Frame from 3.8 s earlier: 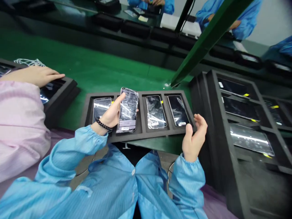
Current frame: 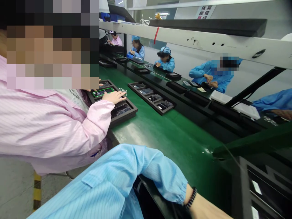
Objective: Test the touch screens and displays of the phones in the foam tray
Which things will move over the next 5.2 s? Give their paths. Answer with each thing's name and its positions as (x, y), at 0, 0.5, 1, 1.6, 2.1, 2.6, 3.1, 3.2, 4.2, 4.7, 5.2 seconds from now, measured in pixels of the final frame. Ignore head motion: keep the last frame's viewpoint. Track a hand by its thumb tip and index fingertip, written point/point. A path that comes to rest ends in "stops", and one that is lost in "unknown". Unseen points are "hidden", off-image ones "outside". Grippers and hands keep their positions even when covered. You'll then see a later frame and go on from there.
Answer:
black foam tray with three phones: hidden (198, 189) (172, 162) (160, 186) (158, 182) stops

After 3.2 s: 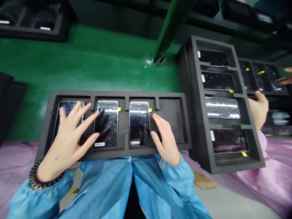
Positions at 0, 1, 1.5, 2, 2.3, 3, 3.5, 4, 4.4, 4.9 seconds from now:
left hand: (96, 131)/(102, 112) (96, 127)/(103, 110) (89, 132)/(100, 123) (93, 120)/(102, 106) (100, 119)/(107, 105) (97, 113)/(102, 101) (95, 109)/(99, 94) (105, 108)/(109, 94) (112, 109)/(116, 95) (95, 117)/(102, 100)
right hand: (153, 132)/(152, 115) (150, 122)/(146, 111) (150, 122)/(146, 126) (145, 115)/(141, 106) (143, 114)/(139, 106) (139, 107)/(137, 101) (133, 104)/(131, 95) (146, 103)/(144, 94) (147, 106)/(143, 100) (139, 113)/(135, 106)

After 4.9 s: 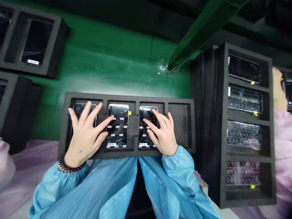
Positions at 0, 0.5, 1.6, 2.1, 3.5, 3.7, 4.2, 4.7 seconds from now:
left hand: (106, 130)/(114, 116) (103, 136)/(112, 123) (112, 146)/(121, 131) (113, 152)/(121, 137) (112, 166)/(122, 149) (107, 169)/(118, 148) (101, 163)/(110, 149) (110, 171)/(123, 151)
right hand: (149, 128)/(145, 120) (144, 134)/(140, 128) (156, 141)/(152, 135) (148, 150)/(144, 143) (157, 154)/(150, 150) (158, 149)/(151, 141) (153, 155)/(145, 149) (157, 154)/(150, 149)

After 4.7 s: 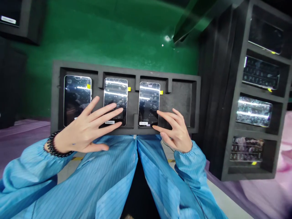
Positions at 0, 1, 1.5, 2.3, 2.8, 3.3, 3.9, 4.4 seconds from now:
left hand: (110, 145)/(123, 126) (104, 105)/(112, 89) (110, 93)/(117, 82) (84, 103)/(90, 86) (65, 98)/(81, 81) (67, 96)/(82, 78) (119, 94)/(126, 82) (121, 93)/(127, 81)
right hand: (160, 131)/(152, 127) (160, 97)/(156, 94) (154, 89)/(152, 80) (127, 121)/(121, 113) (117, 118)/(111, 104) (131, 98)/(129, 82) (144, 89)/(143, 84) (142, 91)/(142, 85)

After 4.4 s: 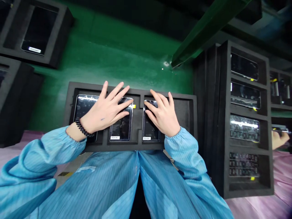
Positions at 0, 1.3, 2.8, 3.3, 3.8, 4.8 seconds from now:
left hand: (127, 112)/(133, 101) (118, 136)/(115, 118) (101, 155)/(115, 145) (113, 157)/(128, 144) (117, 152)/(131, 142) (123, 113)/(130, 105)
right hand: (146, 110)/(145, 103) (161, 131)/(158, 124) (162, 146)/(156, 143) (152, 148)/(146, 144) (147, 146)/(142, 142) (149, 115)/(143, 110)

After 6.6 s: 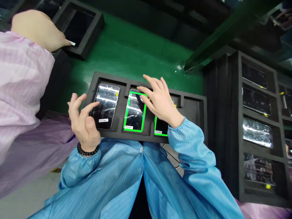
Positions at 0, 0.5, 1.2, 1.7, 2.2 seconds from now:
right hand: (139, 96)/(136, 90) (126, 136)/(124, 132) (126, 138)/(124, 132) (132, 131)/(128, 126) (152, 123)/(146, 121)

